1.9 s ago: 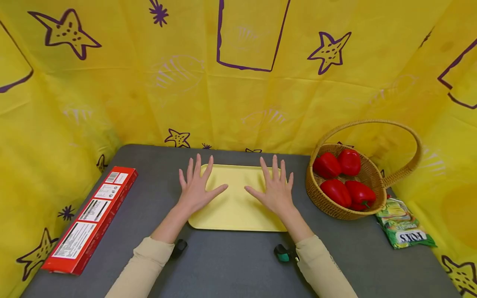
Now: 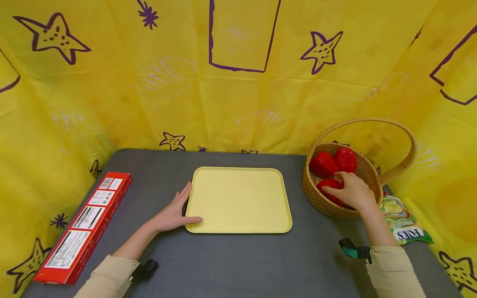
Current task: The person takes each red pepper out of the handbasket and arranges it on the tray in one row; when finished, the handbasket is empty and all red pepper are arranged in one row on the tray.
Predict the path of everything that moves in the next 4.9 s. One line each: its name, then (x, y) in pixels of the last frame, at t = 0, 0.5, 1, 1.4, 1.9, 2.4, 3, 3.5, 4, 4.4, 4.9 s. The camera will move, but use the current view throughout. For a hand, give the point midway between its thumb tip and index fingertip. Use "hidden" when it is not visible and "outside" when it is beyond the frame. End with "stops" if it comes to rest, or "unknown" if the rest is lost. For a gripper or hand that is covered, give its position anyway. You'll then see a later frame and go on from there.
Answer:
red bell pepper: (330, 190) (329, 189) (329, 188) (330, 188) (331, 184) (330, 179) (328, 174) (324, 170) (309, 173) (292, 179) (278, 185)
right hand: (328, 183) (326, 187) (326, 187) (326, 186) (331, 182) (334, 178) (332, 173) (327, 170) (311, 173) (294, 179) (280, 186)

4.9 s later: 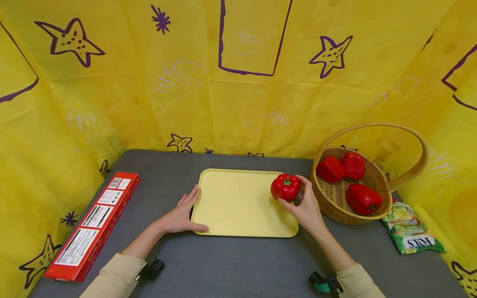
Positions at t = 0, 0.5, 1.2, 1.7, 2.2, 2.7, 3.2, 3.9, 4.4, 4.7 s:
red bell pepper: (285, 188) (275, 191) (259, 195) (245, 196) (233, 197) (223, 197) (216, 194) (211, 192) stops
right hand: (287, 189) (275, 192) (258, 196) (244, 198) (232, 198) (223, 197) (215, 196) (211, 192) stops

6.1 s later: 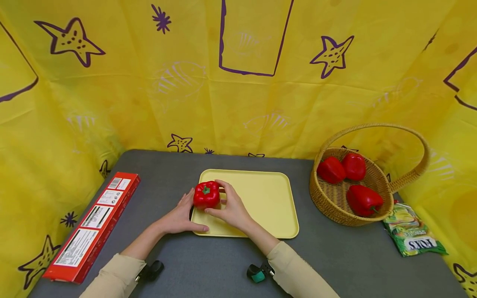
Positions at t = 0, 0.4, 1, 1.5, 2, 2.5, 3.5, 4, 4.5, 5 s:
right hand: (207, 196) (207, 197) (215, 192) (216, 194) (227, 192) (259, 184) (319, 175) (328, 172) (330, 165) (329, 163)

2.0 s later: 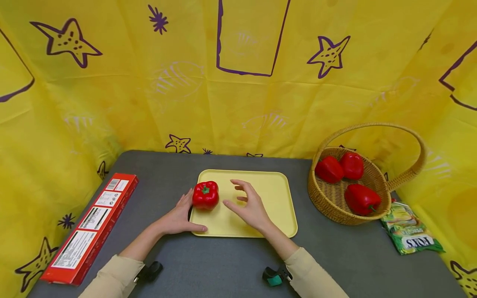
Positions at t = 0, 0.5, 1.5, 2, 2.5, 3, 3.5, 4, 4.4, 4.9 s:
right hand: (225, 192) (257, 184) (317, 175) (326, 172) (328, 165) (327, 163) (327, 165) (327, 164) (328, 164) (334, 166)

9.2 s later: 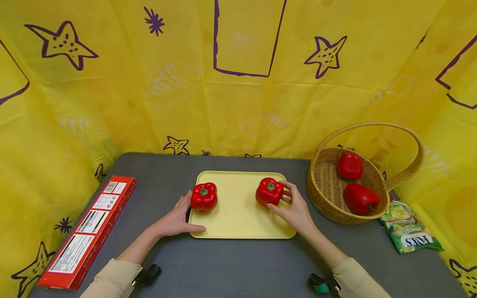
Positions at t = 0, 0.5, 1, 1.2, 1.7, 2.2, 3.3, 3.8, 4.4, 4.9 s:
red bell pepper: (269, 192) (256, 196) (248, 197) (244, 198) (236, 198) (231, 196) stops
right hand: (272, 195) (260, 199) (250, 200) (246, 200) (238, 200) (234, 198) (232, 199) (232, 199) (234, 198) (248, 194)

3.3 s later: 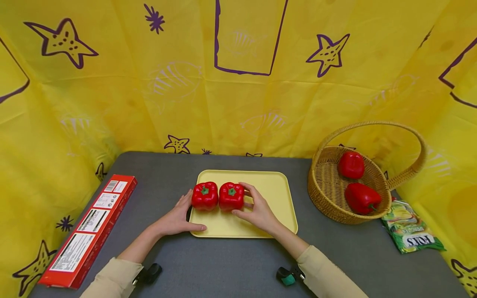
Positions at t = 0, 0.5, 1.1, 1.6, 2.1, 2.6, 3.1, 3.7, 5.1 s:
red bell pepper: (362, 198) (362, 198) (362, 198) (362, 198) (362, 198) (362, 198) (362, 198) (358, 192) (347, 192)
right hand: (233, 199) (233, 199) (235, 198) (249, 194) (280, 185) (310, 179) (329, 183) (350, 188) (349, 191)

